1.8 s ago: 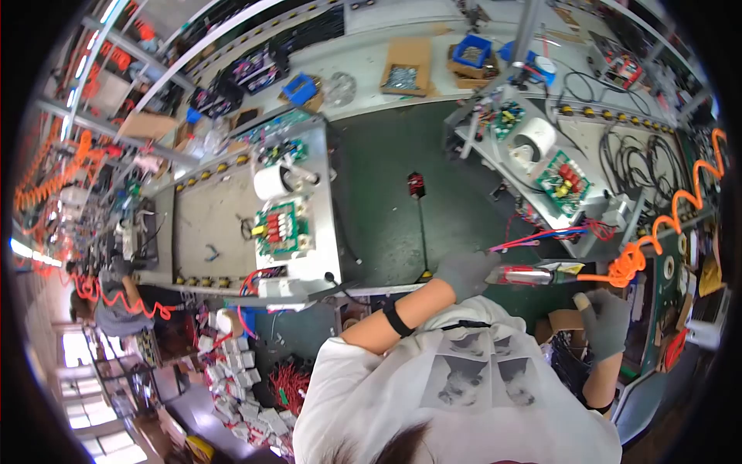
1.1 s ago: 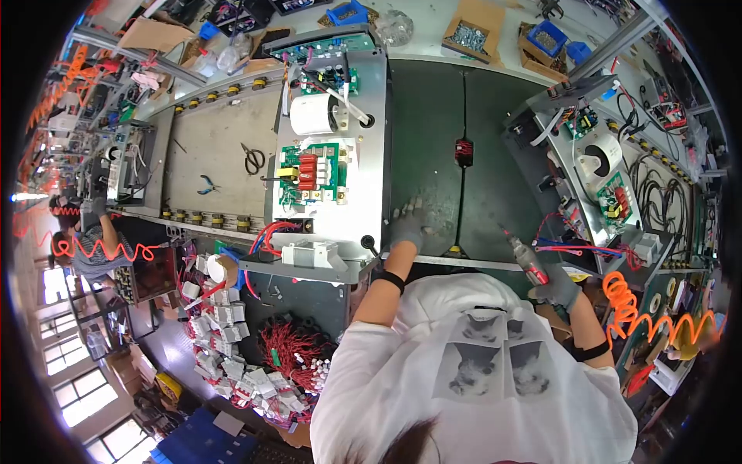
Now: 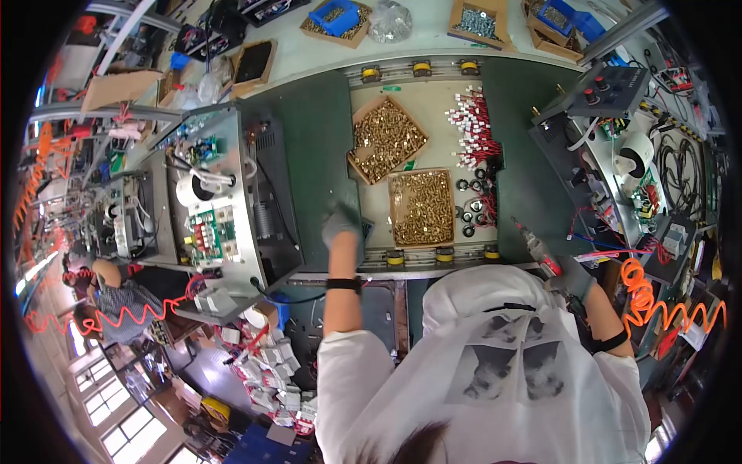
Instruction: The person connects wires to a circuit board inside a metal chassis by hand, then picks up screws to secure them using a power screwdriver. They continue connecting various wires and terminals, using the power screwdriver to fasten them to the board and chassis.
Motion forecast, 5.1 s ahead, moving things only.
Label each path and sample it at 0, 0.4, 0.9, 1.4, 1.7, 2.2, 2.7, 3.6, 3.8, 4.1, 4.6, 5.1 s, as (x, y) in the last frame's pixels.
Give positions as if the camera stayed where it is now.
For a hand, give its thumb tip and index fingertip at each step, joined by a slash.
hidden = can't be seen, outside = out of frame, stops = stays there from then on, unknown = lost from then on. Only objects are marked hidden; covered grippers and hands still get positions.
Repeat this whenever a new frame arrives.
red and silver power screwdriver: (543, 256) (550, 257) (540, 269) (544, 262) (569, 284) (597, 338) (594, 344) (594, 338) (591, 329) (587, 321) (585, 319) (598, 269)
red wire with terminal: (607, 256) (607, 256) (607, 256) (607, 256) (607, 256) (607, 256) (607, 256) (620, 229) (638, 242) (637, 253) (626, 250) (642, 224)
brass bolt: hidden hidden hidden hidden (457, 161) (586, 274) (589, 286) (611, 278) (605, 262) (605, 250) (594, 244) (608, 198)
left hand: (350, 225)/(332, 199) (389, 162)/(378, 150) (366, 146)/(367, 142) (358, 140)/(363, 129) (453, 165)/(459, 152) (604, 276)/(595, 283) (606, 298)/(602, 293) (585, 227)/(583, 233) (613, 230)/(609, 227) (610, 249)/(614, 244) (585, 242)/(608, 243) (618, 205)/(623, 194)
right hand: (549, 281)/(548, 259) (544, 286)/(551, 263) (537, 299)/(540, 283) (541, 294)/(544, 277) (566, 318)/(562, 300) (587, 369)/(591, 345) (585, 376)/(586, 350) (579, 361)/(583, 347) (577, 356)/(579, 339) (572, 350)/(574, 333) (574, 345)/(568, 331) (586, 289)/(580, 275)

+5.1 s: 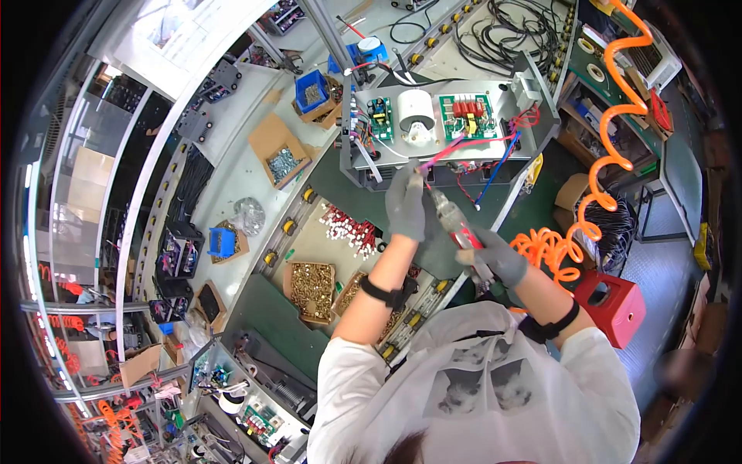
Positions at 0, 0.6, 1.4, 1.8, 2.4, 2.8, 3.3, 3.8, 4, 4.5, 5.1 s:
red and silver power screwdriver: (459, 230) (442, 193) (426, 190) (425, 188) (478, 248) (498, 271) (513, 273) (540, 268) (560, 261) (589, 229) (569, 123)
red wire with terminal: (467, 143) (465, 122) (469, 136) (467, 138) (473, 142) stops
blue wire with terminal: (499, 168) (499, 168) (499, 168) (499, 168) (499, 168) (499, 168) (499, 168) (499, 168) (488, 164) (488, 160) (511, 152)
brass bolt: (422, 174) (415, 130) stops
brass bolt: hidden hidden hidden hidden hidden (441, 231) (455, 234) (493, 222) (519, 210) (559, 187) (499, 87)
left hand: (416, 178)/(417, 162) (407, 123)/(386, 98) (430, 123)/(412, 91) (416, 110)/(401, 96) (411, 227)/(407, 211) (432, 225)/(433, 209) (452, 231)/(455, 215) (470, 204)/(487, 205) (476, 193)/(489, 201) (437, 191)/(427, 177) (479, 117)/(467, 109)
right hand: (457, 258)/(457, 248) (433, 205)/(437, 199) (413, 197)/(415, 195) (411, 197)/(417, 192) (483, 280)/(479, 258) (504, 301)/(503, 280) (519, 303)/(512, 284) (550, 296)/(532, 284) (568, 286)/(551, 272) (603, 255)/(581, 241) (585, 159)/(574, 125)

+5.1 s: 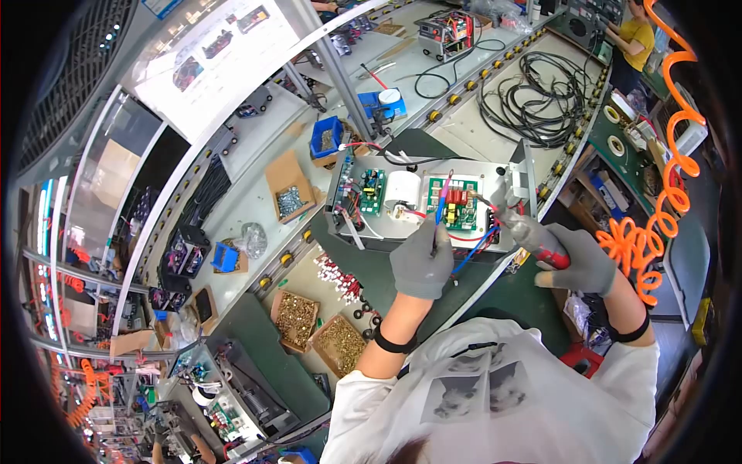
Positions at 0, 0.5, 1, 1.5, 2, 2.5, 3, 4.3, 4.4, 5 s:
red and silver power screwdriver: (537, 239) (535, 188) (533, 139) (515, 133) (448, 134) (424, 141) (413, 140) (467, 108) (479, 115) (478, 253)
blue wire with terminal: (460, 267) (453, 232) (491, 204) (503, 224) (473, 219) (475, 203) (484, 202) (456, 181) stops
brass bolt: (472, 194) (466, 156) (457, 128) (449, 141) (419, 160) (404, 176) (402, 181) hidden hidden hidden
left hand: (440, 226)/(432, 215) (415, 196)/(405, 192) (461, 162)/(457, 181) (462, 168)/(459, 178) (452, 167)/(458, 176) (442, 166)/(450, 172) (441, 162)/(448, 175) (460, 158)/(435, 164) (484, 150)/(451, 130) (477, 301)/(485, 292)
right hand: (540, 282)/(544, 239) (550, 225)/(542, 192) (556, 163)/(535, 139) (539, 149)/(515, 130) (470, 130)/(448, 126) (441, 133)/(421, 136) (425, 131)/(405, 136) (480, 105)/(453, 103) (499, 107)/(470, 108) (476, 279)/(444, 244)

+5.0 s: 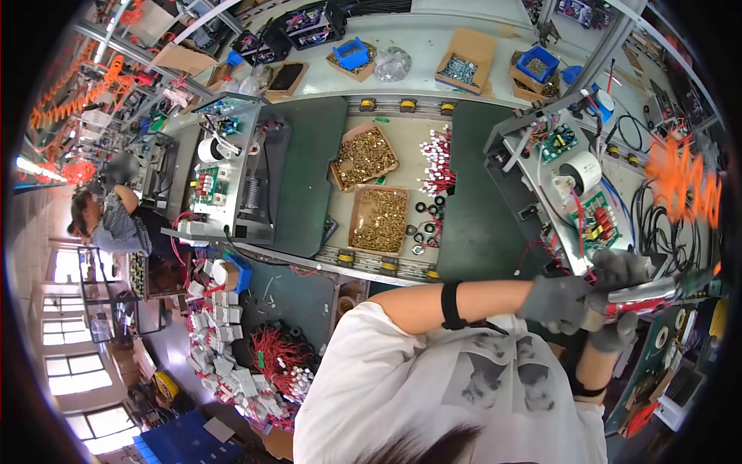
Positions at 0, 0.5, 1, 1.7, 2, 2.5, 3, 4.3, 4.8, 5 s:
red and silver power screwdriver: (632, 298) (596, 318) (612, 302) (612, 291) (629, 274) (642, 282) (649, 293) (665, 234) (658, 223) (658, 218)
small brass screw: hidden hidden hidden (381, 199) (498, 216) (556, 240) (601, 233) (623, 192) hidden hidden
left hand: (582, 324)/(585, 323) (378, 225)/(369, 216) (372, 231)/(371, 229) (381, 196)/(383, 195) (498, 210)/(506, 211) (557, 226)/(557, 240) (576, 225)/(574, 233) (595, 206)/(597, 199) (591, 201)/(594, 200) (590, 199)/(593, 199)
right hand: (631, 317)/(631, 265) (616, 325)/(616, 317) (614, 309)/(615, 303) (617, 294)/(618, 292) (637, 281)/(639, 273) (652, 290)/(652, 284) (662, 305)/(662, 297) (662, 214)/(666, 214) (648, 201)/(653, 198) (647, 199)/(652, 196)

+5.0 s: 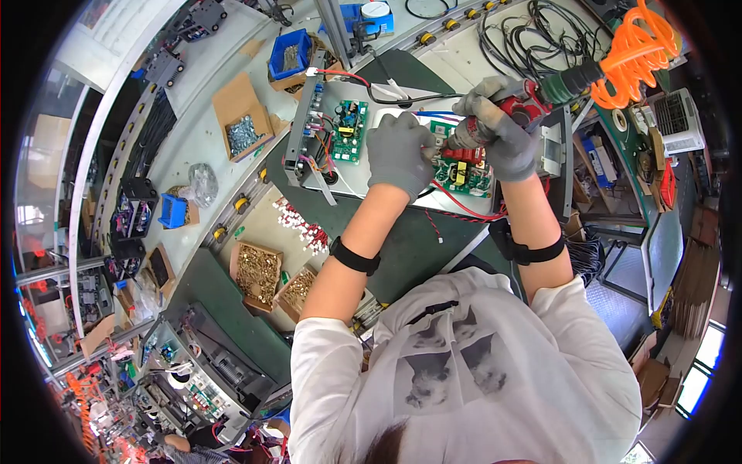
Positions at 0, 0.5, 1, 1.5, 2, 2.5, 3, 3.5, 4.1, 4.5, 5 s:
red and silver power screwdriver: (514, 111) (480, 112) (457, 116) (466, 123) (504, 166) (541, 182) (560, 193) (559, 174) (529, 143) (509, 143) (509, 145)
blue wire with terminal: (443, 115) (443, 115) (443, 115) (443, 115) (443, 115) (443, 115) (443, 115) (470, 142) (451, 140) (443, 140) (439, 141)
small brass screw: hidden hidden hidden hidden (406, 183) (428, 191) (443, 207) (447, 190) (423, 162) (410, 164) hidden
left hand: (426, 149)/(428, 147) (408, 157)/(407, 155) (408, 163)/(409, 151) (391, 182)/(394, 157) (392, 180)/(394, 170) (413, 185)/(420, 176) (433, 195)/(426, 186) (426, 122)/(423, 99) (411, 151)/(424, 135) stops
right hand: (479, 106)/(483, 93) (440, 117)/(440, 105) (412, 133)/(422, 115) (417, 131)/(426, 109) (508, 161)/(505, 125) (560, 174)/(559, 141) (580, 182)/(577, 150) (573, 159)/(572, 137) (510, 124)/(515, 110) (493, 119)/(491, 115) (500, 119)/(499, 109)

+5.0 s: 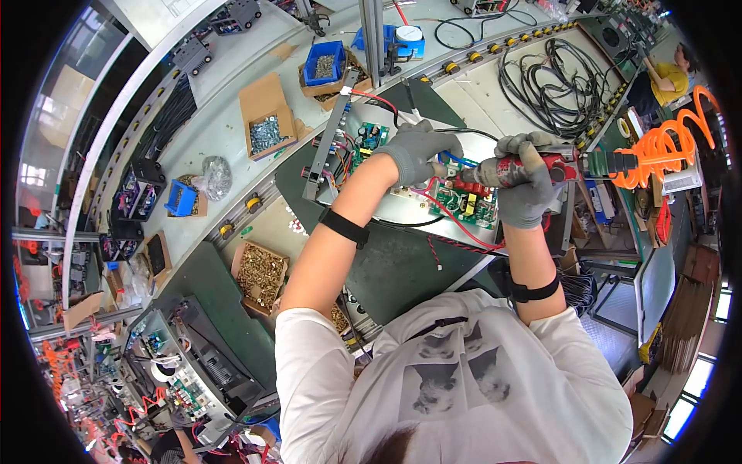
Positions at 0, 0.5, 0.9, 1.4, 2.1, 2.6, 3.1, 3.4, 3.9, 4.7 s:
red and silver power screwdriver: (536, 169) (518, 172) (529, 230) (515, 271) (557, 264) (563, 244) (563, 207) (558, 190) (540, 175) (499, 133)
blue wire with terminal: (468, 162) (466, 162) (487, 168) (487, 168) (487, 168) (487, 168) (491, 173) (482, 175) (470, 166) (531, 188)
small brass screw: hidden hidden hidden hidden (450, 241) (458, 237) (470, 204) (471, 185) (453, 176) hidden
left hand: (442, 173)/(455, 156) (446, 170)/(454, 155) (412, 181)/(416, 164) (443, 217)/(435, 207) (438, 237)/(449, 239) (444, 227)/(453, 227) (454, 166)/(464, 156) (440, 170)/(447, 163) (443, 168)/(449, 159) (439, 173)/(451, 156)
right hand: (530, 147)/(529, 138) (496, 159)/(505, 148) (521, 231)/(532, 213) (505, 273)/(513, 252) (574, 264)/(581, 240) (572, 243)/(574, 219) (555, 191)/(564, 176) (550, 171)/(561, 158) (521, 154)/(534, 145) (459, 135)/(471, 124)

